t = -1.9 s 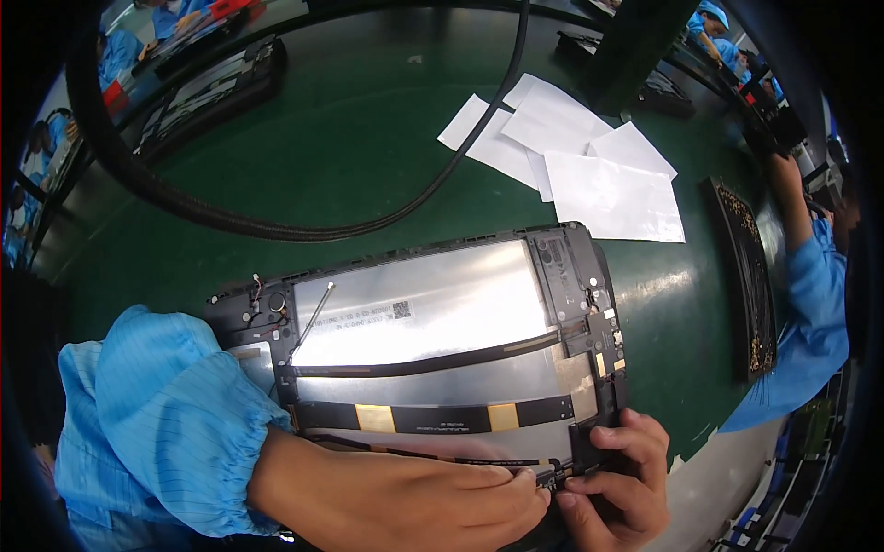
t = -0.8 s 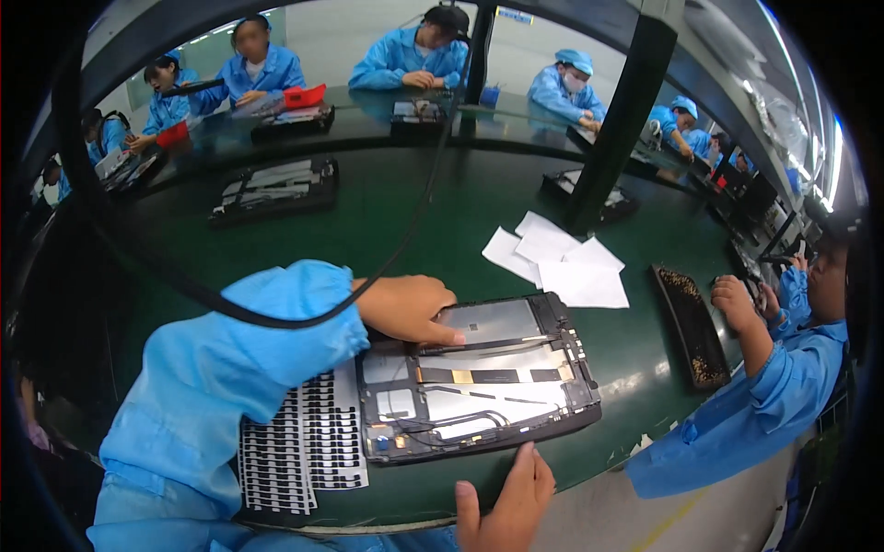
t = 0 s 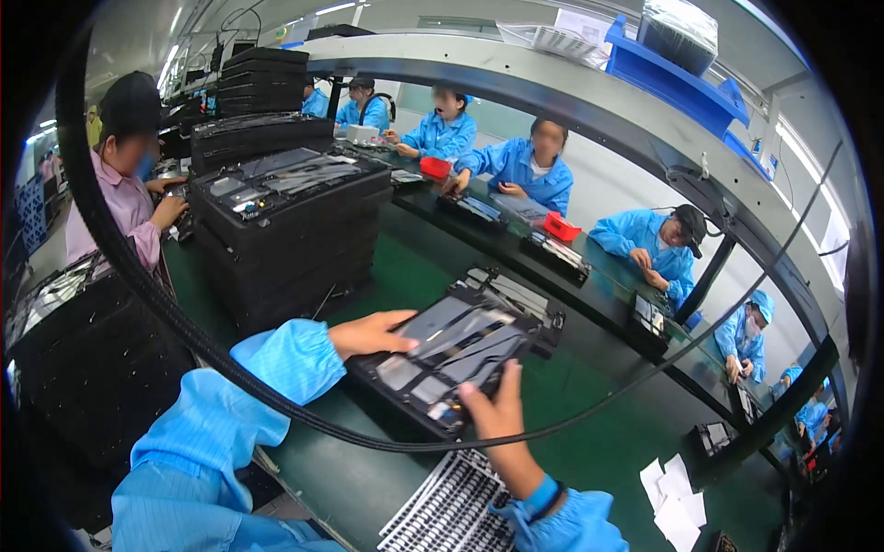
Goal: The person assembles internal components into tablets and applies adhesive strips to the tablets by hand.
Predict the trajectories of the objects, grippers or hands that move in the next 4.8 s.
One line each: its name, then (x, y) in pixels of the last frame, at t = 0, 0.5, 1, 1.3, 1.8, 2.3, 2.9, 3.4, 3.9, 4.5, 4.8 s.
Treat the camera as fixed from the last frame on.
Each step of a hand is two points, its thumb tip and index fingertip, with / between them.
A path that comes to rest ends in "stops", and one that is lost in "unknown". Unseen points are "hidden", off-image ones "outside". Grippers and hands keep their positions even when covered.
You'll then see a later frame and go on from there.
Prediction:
open tablet chassis in black tray: (445, 356) (426, 350) stops
open tablet chassis in black tray: (514, 302) (514, 302) (577, 307) (650, 504) (591, 525) (591, 525) (586, 532) (583, 535) (580, 536) (590, 544) (590, 544)
left hand: (423, 350)/(429, 324) (451, 280)/(440, 262) (531, 274)/(519, 247) (508, 467)/(530, 443) (487, 527)/(499, 514) (480, 526)/(505, 513) outside outside outside outside outside
right hand: (464, 389)/(509, 364) (550, 350)/(556, 356) (636, 345)/(631, 345) outside/(692, 539) outside/(548, 548) (521, 539)/(527, 530) outside outside outside outside outside

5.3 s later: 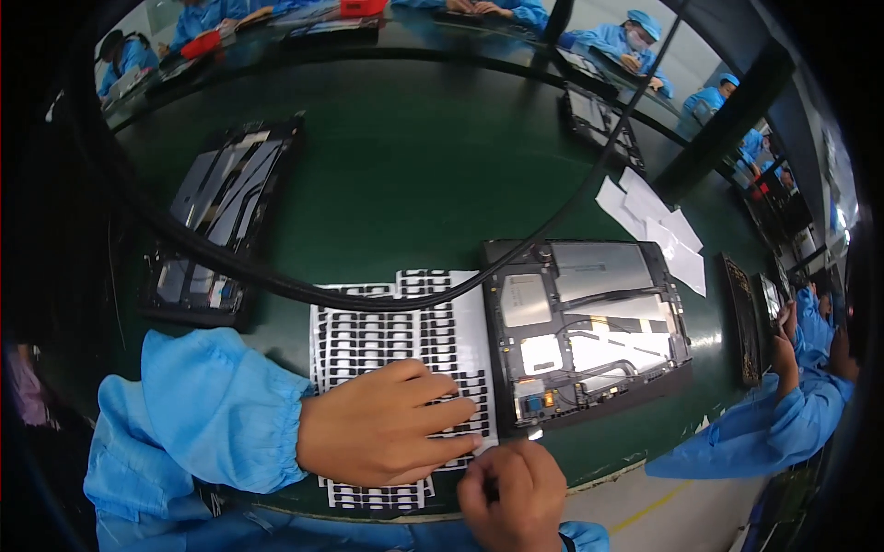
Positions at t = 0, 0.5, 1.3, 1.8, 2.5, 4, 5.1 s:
open tablet chassis in black tray: (587, 328) (558, 328) (563, 316) (574, 315) (577, 311) (581, 199) (206, 225)
left hand: (429, 464)/(475, 441) (583, 460)/(613, 437) (618, 432)/(639, 398) (628, 418)/(652, 388) (627, 418)/(654, 389) (518, 203)/(470, 100) (174, 270)/(154, 222)
right hand: (486, 462)/(496, 465) (687, 406)/(689, 401) (667, 388)/(668, 385) (672, 390)/(675, 381) (663, 391)/(670, 379) (626, 403)/(690, 302) (240, 318)/(258, 239)

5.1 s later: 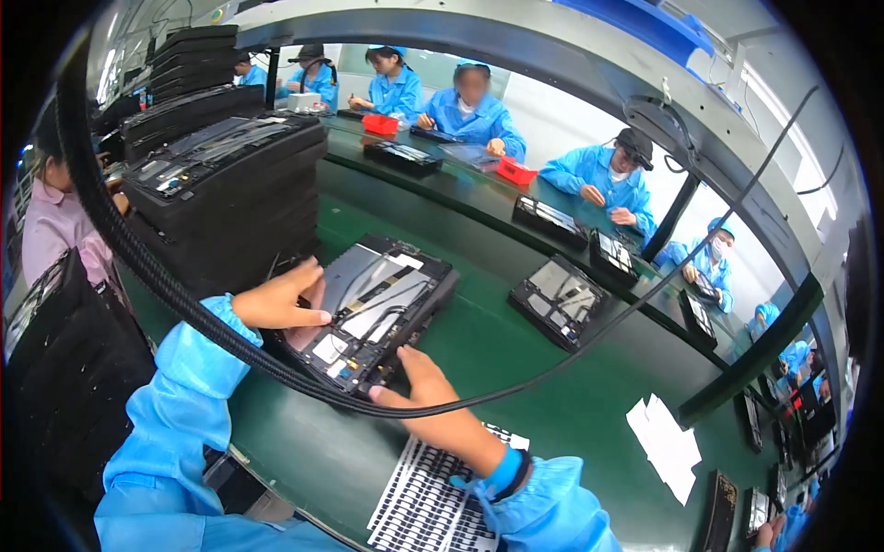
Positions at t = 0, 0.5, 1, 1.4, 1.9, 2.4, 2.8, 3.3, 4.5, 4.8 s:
open tablet chassis in black tray: (559, 299) (559, 299) (518, 283) (549, 269) (597, 480) (579, 513) (595, 510) (595, 510) (586, 513) (583, 512)
left hand: (324, 322)/(318, 272) (494, 284)/(474, 262) (496, 281)/(482, 252) (534, 233)/(532, 202) (592, 407)/(594, 377) (513, 489)/(549, 456) (457, 525)/(493, 493) (472, 524)/(504, 492) outside outside
right hand: (371, 392)/(402, 347) (559, 364)/(558, 360) (529, 308)/(553, 313) (566, 336)/(591, 326) (670, 516)/(678, 493) (641, 550)/(661, 530) outside/(507, 537) (514, 518)/(521, 514) outside outside

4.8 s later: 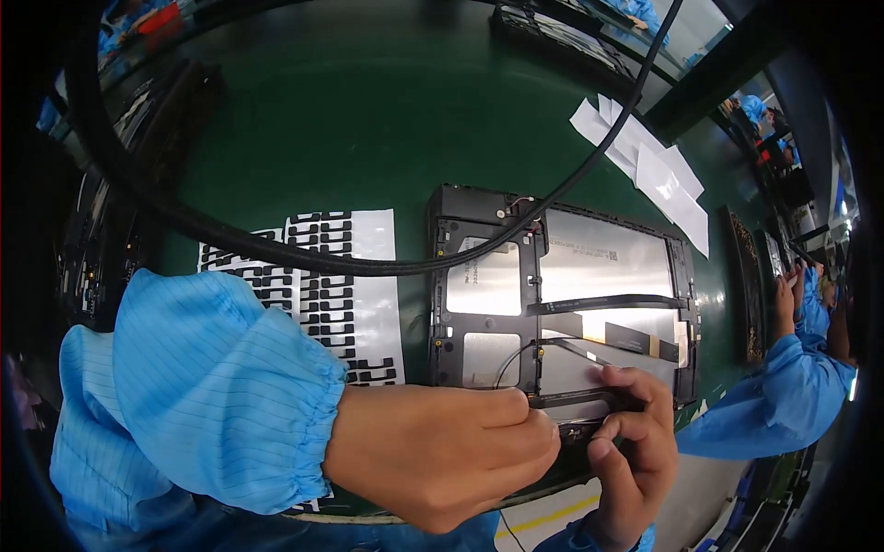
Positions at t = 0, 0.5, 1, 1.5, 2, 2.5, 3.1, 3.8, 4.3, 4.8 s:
open tablet chassis in black tray: (559, 310) (560, 313) (561, 312) (574, 317) (574, 317) (574, 317) (585, 313) (596, 313) (593, 314) (600, 334)
left hand: (491, 471)/(527, 441) (511, 477)/(532, 448) (508, 478)/(533, 448) (461, 467)/(513, 439) (366, 457)/(402, 437) (455, 518)/(516, 497) (594, 463)/(620, 423) (625, 474)/(663, 421) (597, 465)/(630, 428) (608, 354)/(645, 299)
right hand: (596, 446)/(598, 443) (598, 457)/(611, 447) (586, 442)/(602, 432) (560, 470)/(576, 462) (423, 474)/(428, 474) (667, 453)/(666, 447) (663, 428)/(659, 425) (661, 435)/(671, 426) (651, 426)/(666, 415) (636, 456)/(650, 450)

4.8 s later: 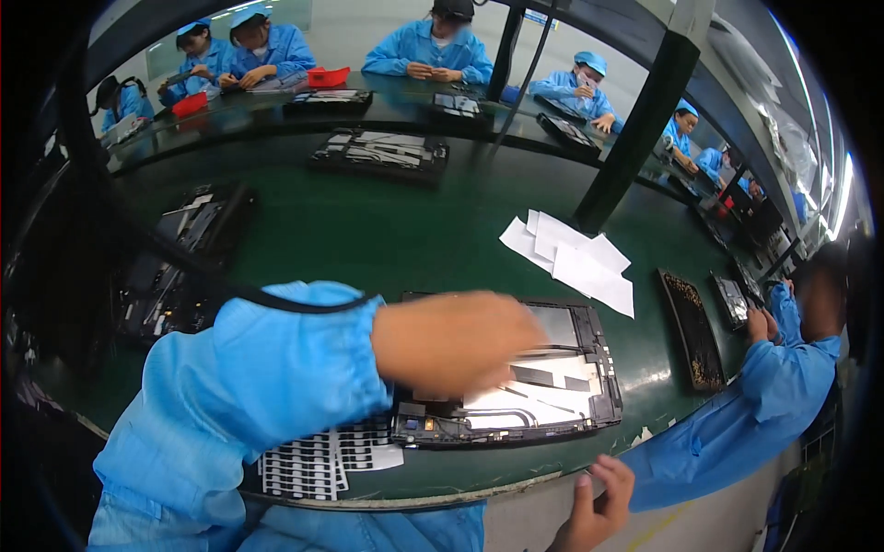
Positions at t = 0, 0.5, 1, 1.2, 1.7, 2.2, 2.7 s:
open tablet chassis in black tray: (508, 373) (517, 364) (385, 229) (239, 167) (183, 255) (187, 264) (196, 248)
left hand: (514, 384)/(541, 347) (502, 324)/(485, 292) (346, 158)/(354, 155) (182, 128)/(199, 138) (150, 239)/(161, 254) (152, 255)/(166, 259) (167, 243)/(176, 242)
right hand: (579, 476)/(591, 469) (488, 459)/(549, 430) (445, 403)/(502, 323) (430, 297)/(437, 248) (214, 267)/(233, 253) (202, 273)/(239, 255) (218, 234)/(253, 226)

